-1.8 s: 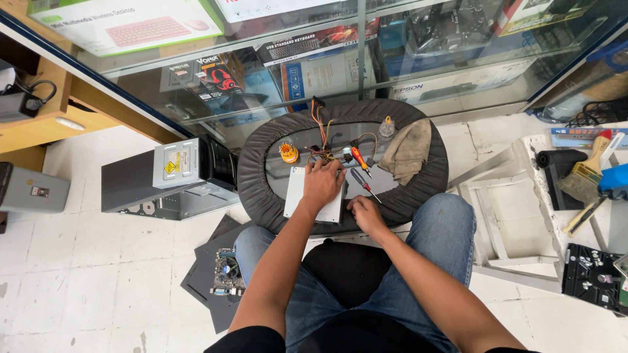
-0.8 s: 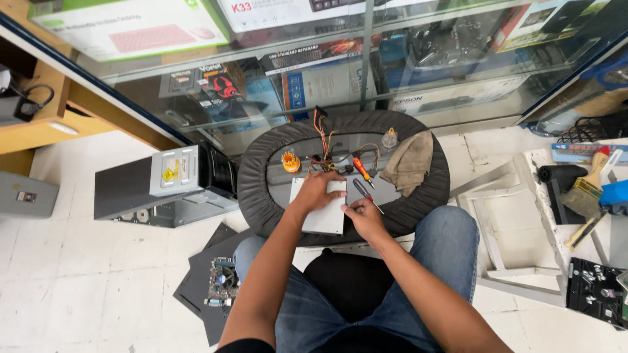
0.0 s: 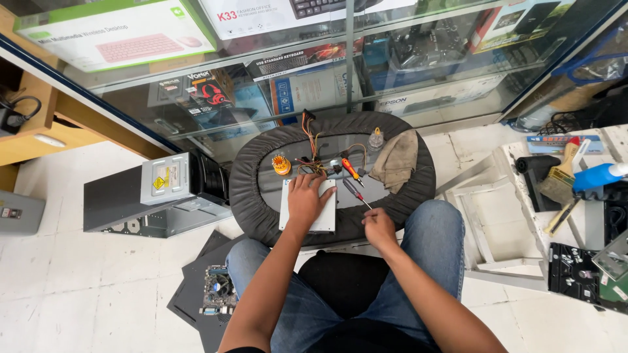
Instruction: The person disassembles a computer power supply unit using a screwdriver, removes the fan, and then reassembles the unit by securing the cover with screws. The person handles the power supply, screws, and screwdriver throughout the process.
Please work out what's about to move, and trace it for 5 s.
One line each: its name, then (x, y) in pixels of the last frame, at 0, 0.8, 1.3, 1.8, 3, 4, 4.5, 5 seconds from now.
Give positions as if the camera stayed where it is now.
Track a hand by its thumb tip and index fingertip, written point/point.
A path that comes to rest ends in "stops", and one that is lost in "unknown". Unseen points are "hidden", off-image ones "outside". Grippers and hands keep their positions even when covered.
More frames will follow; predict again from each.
screwdriver with clear and red handle: (354, 191) (348, 185) (381, 212) (393, 225) (516, 261) outside outside outside
left hand: (334, 189)/(325, 177) (366, 200)/(366, 199) (381, 195)/(380, 191) (396, 213)/(395, 207) (452, 238)/(447, 224) (326, 209)/(317, 193) stops
right hand: (369, 218)/(365, 216) (394, 204)/(405, 200) (398, 202)/(407, 200) (398, 205)/(411, 202) (494, 249)/(503, 245) outside outside outside

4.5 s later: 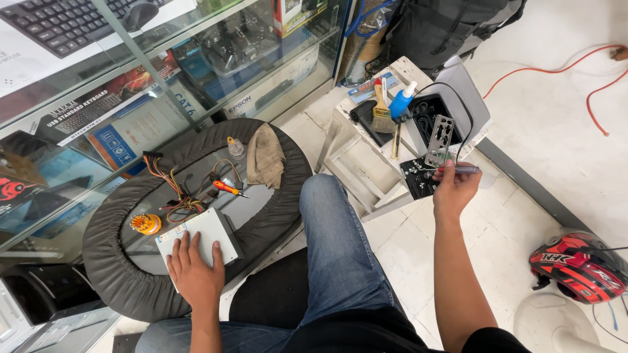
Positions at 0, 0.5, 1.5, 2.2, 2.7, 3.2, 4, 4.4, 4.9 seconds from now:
screwdriver with clear and red handle: (454, 170) (456, 170) (461, 167) (381, 165) (285, 223) (282, 235) (280, 248) (289, 270) (389, 205)
left hand: (214, 244)/(197, 234) (215, 245)/(196, 234) (214, 245)/(196, 233) (280, 236)/(268, 220) (266, 257)/(259, 244) (261, 272)/(260, 263) (266, 280)/(274, 270) (279, 271)/(293, 275) (282, 238)/(281, 225)
right hand: (452, 161)/(457, 166) (454, 161)/(459, 167) (458, 158)/(464, 163) (380, 155)/(383, 156) (283, 214)/(285, 209) (275, 230)/(279, 223) (276, 256)/(266, 257) (287, 272)/(278, 271) (374, 202)/(372, 196)

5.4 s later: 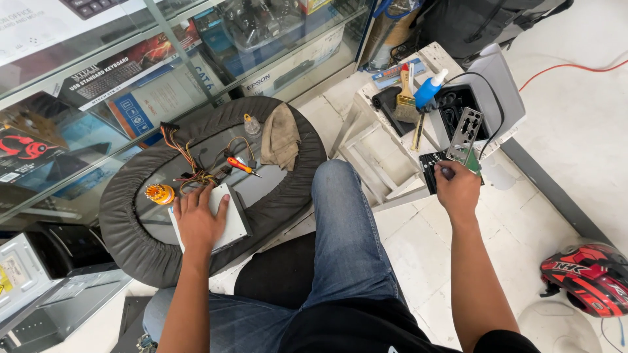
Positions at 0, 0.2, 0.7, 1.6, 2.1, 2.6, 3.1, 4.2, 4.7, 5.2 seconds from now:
screwdriver with clear and red handle: (446, 172) (450, 171) (483, 173) (480, 174) (491, 175) (385, 179) (329, 192) (316, 198) (301, 216) (286, 221)
small silver screw: hidden hidden hidden hidden (447, 176) (357, 197) (304, 220) (285, 226) (283, 234) (260, 242)
left hand: (229, 197)/(212, 186) (227, 198)/(212, 188) (228, 199)/(210, 190) (227, 198)/(210, 189) (227, 198)/(210, 189) (327, 217)/(317, 195) (299, 228)/(296, 216) (283, 231)/(280, 223) (282, 237)/(285, 230) (262, 245)/(260, 237)
right hand: (438, 168)/(440, 165) (439, 166)/(440, 163) (499, 164)/(483, 159) (490, 169)/(480, 168) (515, 172)/(497, 169) (409, 164)/(390, 170) (349, 169)/(332, 178) (332, 183)/(321, 183) (307, 206)/(296, 204) (288, 219)/(280, 217)

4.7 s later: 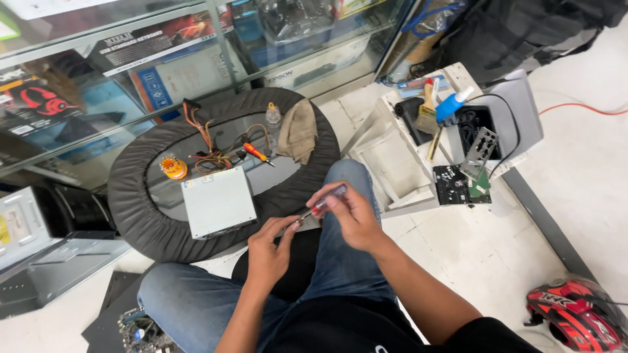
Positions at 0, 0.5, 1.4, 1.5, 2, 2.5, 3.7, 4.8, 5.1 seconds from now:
screwdriver with clear and red handle: (320, 205) (302, 209) (290, 212) (289, 212) (289, 210) (297, 199) (271, 196) (248, 208) (247, 206)
small silver screw: (298, 222) (273, 227) (257, 230) (256, 230) (257, 224) (267, 212) (250, 218) (240, 223) (243, 222)
left hand: (296, 225)/(300, 218) (273, 231)/(273, 223) (256, 235)/(254, 229) (256, 235)/(253, 228) (242, 243)/(215, 208) (224, 241)/(207, 178) (256, 228)/(229, 171) stops
right hand: (328, 196)/(317, 193) (306, 207)/(297, 205) (295, 206)/(297, 199) (294, 207)/(297, 198) (295, 202)/(298, 195) (303, 192)/(309, 183) (271, 192)/(278, 170) (249, 202)/(236, 189) (239, 207)/(242, 196)

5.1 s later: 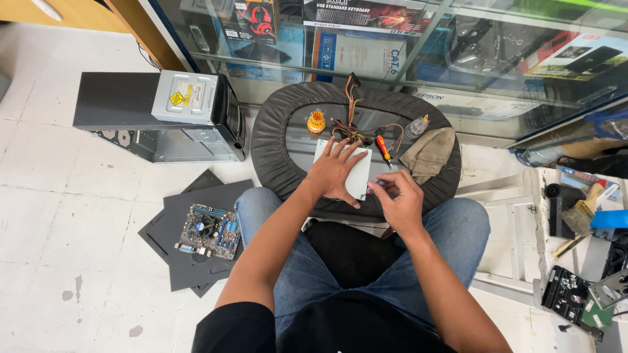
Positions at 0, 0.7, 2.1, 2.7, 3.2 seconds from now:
left hand: (360, 210)/(366, 153) (358, 200)/(365, 176) (353, 190)/(362, 167) (370, 197)/(377, 168) (367, 195)/(372, 163)

